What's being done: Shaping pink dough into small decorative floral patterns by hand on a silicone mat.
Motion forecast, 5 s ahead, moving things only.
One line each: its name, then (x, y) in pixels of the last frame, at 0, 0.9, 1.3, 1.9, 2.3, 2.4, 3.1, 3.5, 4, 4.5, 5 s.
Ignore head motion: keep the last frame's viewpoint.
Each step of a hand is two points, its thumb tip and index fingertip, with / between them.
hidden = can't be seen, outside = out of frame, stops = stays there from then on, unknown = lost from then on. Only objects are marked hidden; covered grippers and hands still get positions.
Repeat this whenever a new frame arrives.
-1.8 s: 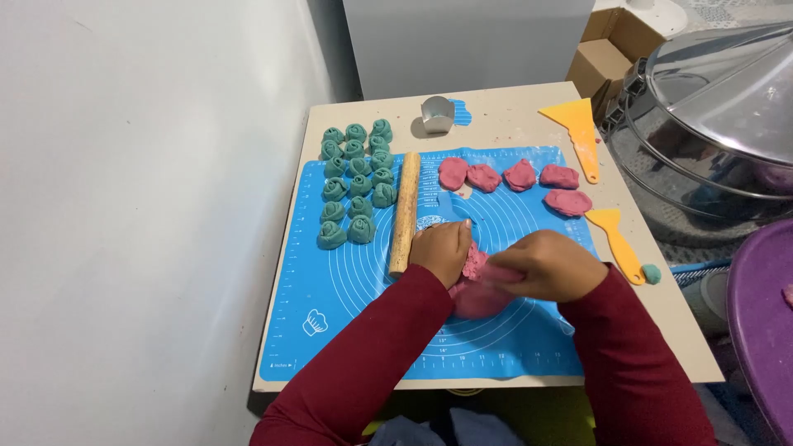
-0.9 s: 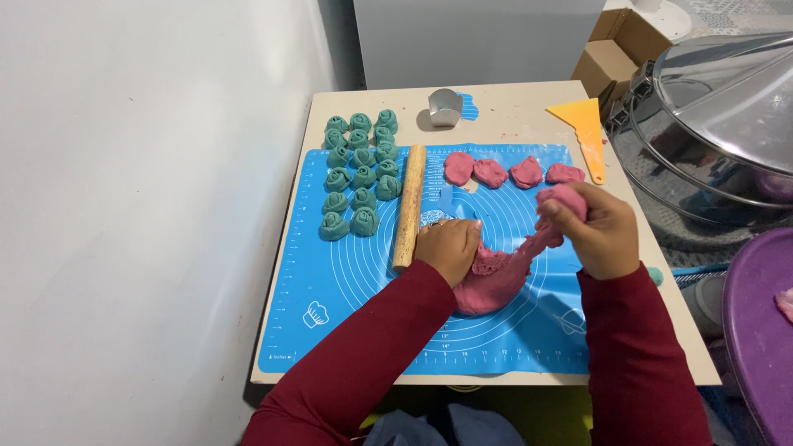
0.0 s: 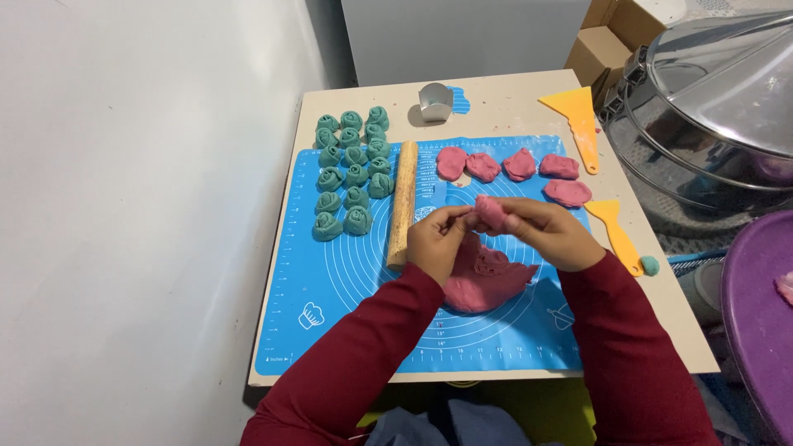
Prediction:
small pink dough piece: (489, 214) (483, 213) (483, 218) (482, 209) (478, 212) (479, 214) (483, 207) (485, 212) (488, 215) (481, 199) (480, 205)
left hand: (477, 216)/(475, 209) (470, 217)/(474, 191) (472, 221)/(477, 193) (465, 209)/(465, 199) (455, 203)/(460, 196) (454, 206)/(456, 191) (465, 212)/(469, 186) (467, 213)/(469, 188) (485, 220)/(458, 205) (486, 219)/(461, 195) (469, 215)/(468, 201)
right hand: (500, 221)/(482, 204) (473, 231)/(475, 182) (484, 218)/(477, 200) (498, 216)/(480, 181) (494, 205)/(489, 184) (490, 212)/(484, 197) (504, 202)/(494, 188) (501, 204)/(499, 184) (487, 217)/(473, 201) (501, 211)/(486, 176) (495, 198)/(479, 186)

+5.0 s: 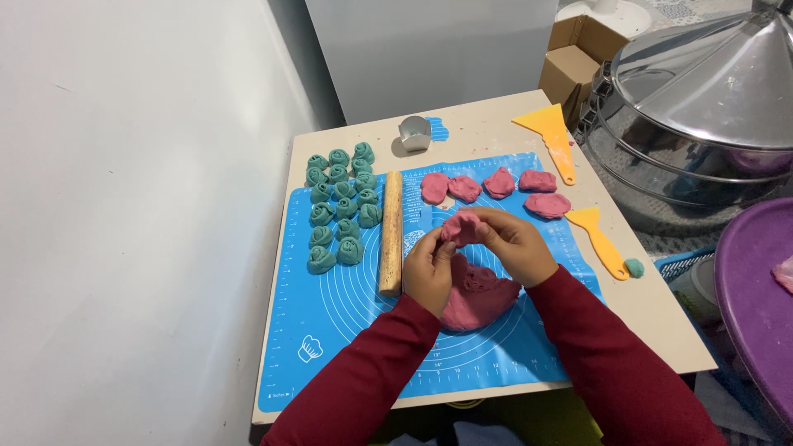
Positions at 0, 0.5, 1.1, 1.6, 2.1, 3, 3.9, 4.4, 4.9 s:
small pink dough piece: (460, 229) (468, 243) (454, 233) (464, 239) (466, 235) (451, 240) (439, 238) stops
left hand: (451, 240)/(450, 226) (461, 244)/(461, 239) (444, 236)/(447, 217) (476, 253)/(460, 223) (453, 238)/(463, 233) (449, 235)/(448, 213) (431, 236)/(432, 214) stops
right hand: (472, 222)/(456, 212) (477, 233)/(469, 233) (461, 244)/(453, 211) (474, 230)/(462, 221) (485, 222)/(477, 213) (493, 214)/(481, 198) (464, 281)/(461, 258) (504, 310)/(492, 274) (509, 280)/(505, 282)

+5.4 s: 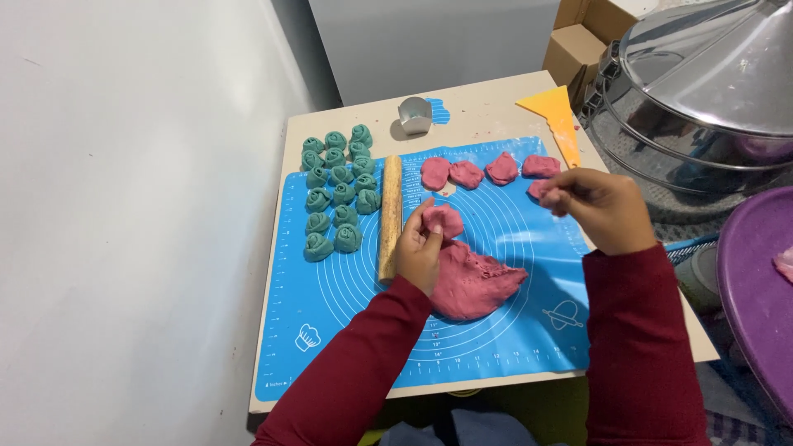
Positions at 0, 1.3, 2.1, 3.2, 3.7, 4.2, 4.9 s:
small pink dough piece: (442, 222) (448, 224) (462, 243) (462, 217) (476, 222) (463, 228) (554, 170)
left hand: (434, 228)/(427, 197) (442, 223)/(437, 195) (479, 244)/(449, 204) (459, 225)/(453, 224) (472, 237)/(461, 209) (462, 229)/(458, 222) (443, 221)/(425, 191)
right hand: (543, 195)/(540, 191) (459, 242)/(453, 200) (463, 267)/(440, 219) (478, 215)/(470, 181) (482, 220)/(481, 207) (465, 229)/(465, 217) (580, 167)/(572, 161)

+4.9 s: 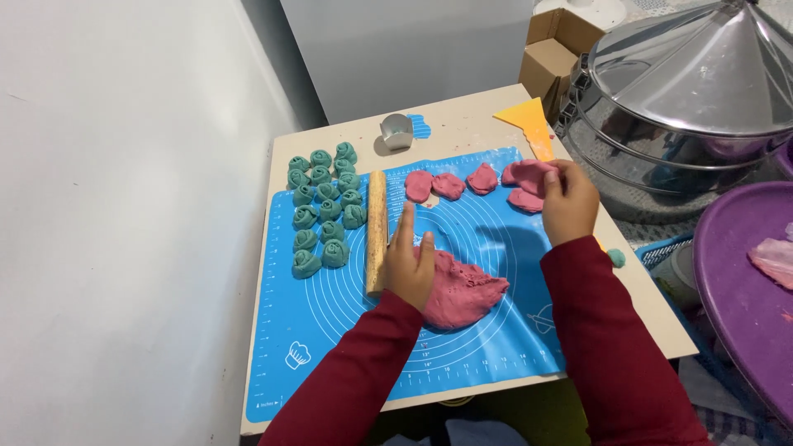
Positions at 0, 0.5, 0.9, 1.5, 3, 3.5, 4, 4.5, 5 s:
small pink dough piece: (532, 177) (486, 208) stops
small pink dough piece: hidden hidden hidden hidden hidden (531, 286) (516, 222) (469, 240) (442, 254)
left hand: (427, 231)/(409, 203) (433, 240)/(437, 231) (438, 243)/(443, 235) (456, 251)/(457, 250) (448, 243)/(443, 260) (454, 247)/(442, 261) (444, 240)/(452, 239) (468, 260)/(443, 212) (445, 244)/(440, 235)
right hand: (555, 173)/(548, 168) (502, 206)/(502, 185) (537, 190)/(531, 187) (489, 212)/(497, 191) (489, 277)/(476, 269) (521, 303)/(514, 306) (539, 215)/(503, 208) (479, 256)/(463, 222) (460, 288)/(446, 224)

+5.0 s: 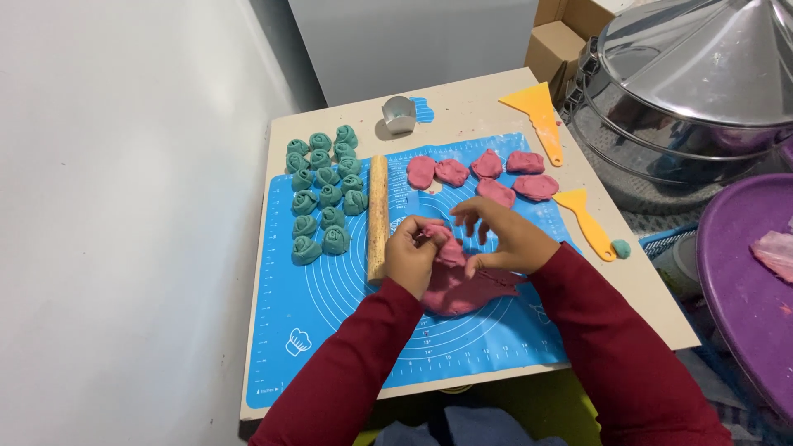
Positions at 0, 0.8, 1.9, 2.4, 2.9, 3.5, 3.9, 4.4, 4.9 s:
small pink dough piece: (444, 244) (460, 234) (456, 231) (452, 225) (418, 221) (412, 211) (432, 226) (455, 230) (450, 227)
left hand: (447, 233)/(442, 224) (461, 238)/(461, 222) (448, 230)/(458, 216) (445, 225)/(448, 207) (408, 215)/(420, 207) (427, 212)/(412, 194) (428, 224)/(446, 224) (450, 235)/(435, 192) (446, 220)/(455, 211)
right hand: (462, 279)/(449, 213) (458, 283)/(438, 216) (532, 245)/(523, 248) (495, 220)/(465, 191) (551, 175)/(511, 161) (482, 205)/(473, 205) (454, 247)/(453, 188) (448, 248)/(439, 212) (465, 226)/(442, 208)

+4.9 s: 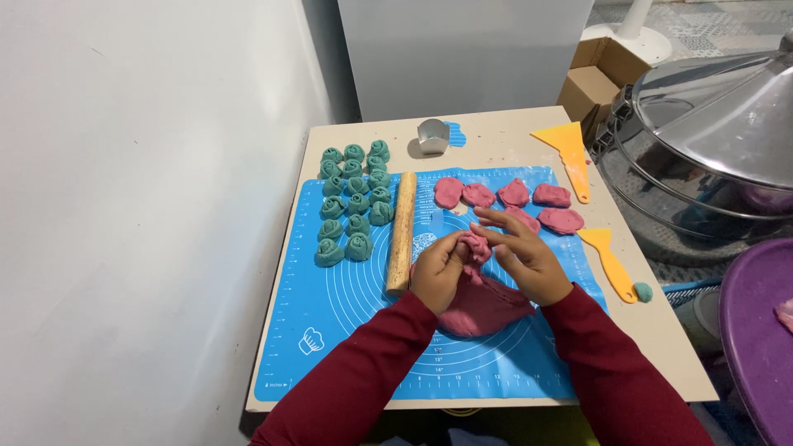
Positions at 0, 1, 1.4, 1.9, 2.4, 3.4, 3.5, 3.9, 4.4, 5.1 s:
small pink dough piece: (477, 248) (468, 239) (468, 247) (486, 251) (459, 239) (466, 244) (468, 243) (470, 238) (451, 238) (482, 248)
left hand: (473, 241)/(482, 233) (464, 243)/(465, 213) (469, 248)/(480, 241) (492, 272)/(475, 223) (458, 244)/(461, 221) (475, 254)/(464, 225) (477, 253)/(460, 220) (464, 244)/(463, 219) (455, 234)/(456, 220) (492, 274)/(468, 219)
right hand: (492, 248)/(471, 228) (501, 227)/(488, 206) (491, 238)/(476, 216) (491, 245)/(481, 242) (500, 245)/(501, 229) (529, 287)/(533, 288) (534, 272)/(533, 278) (496, 241)/(505, 210) (485, 267)/(456, 250) (485, 241)/(477, 224)

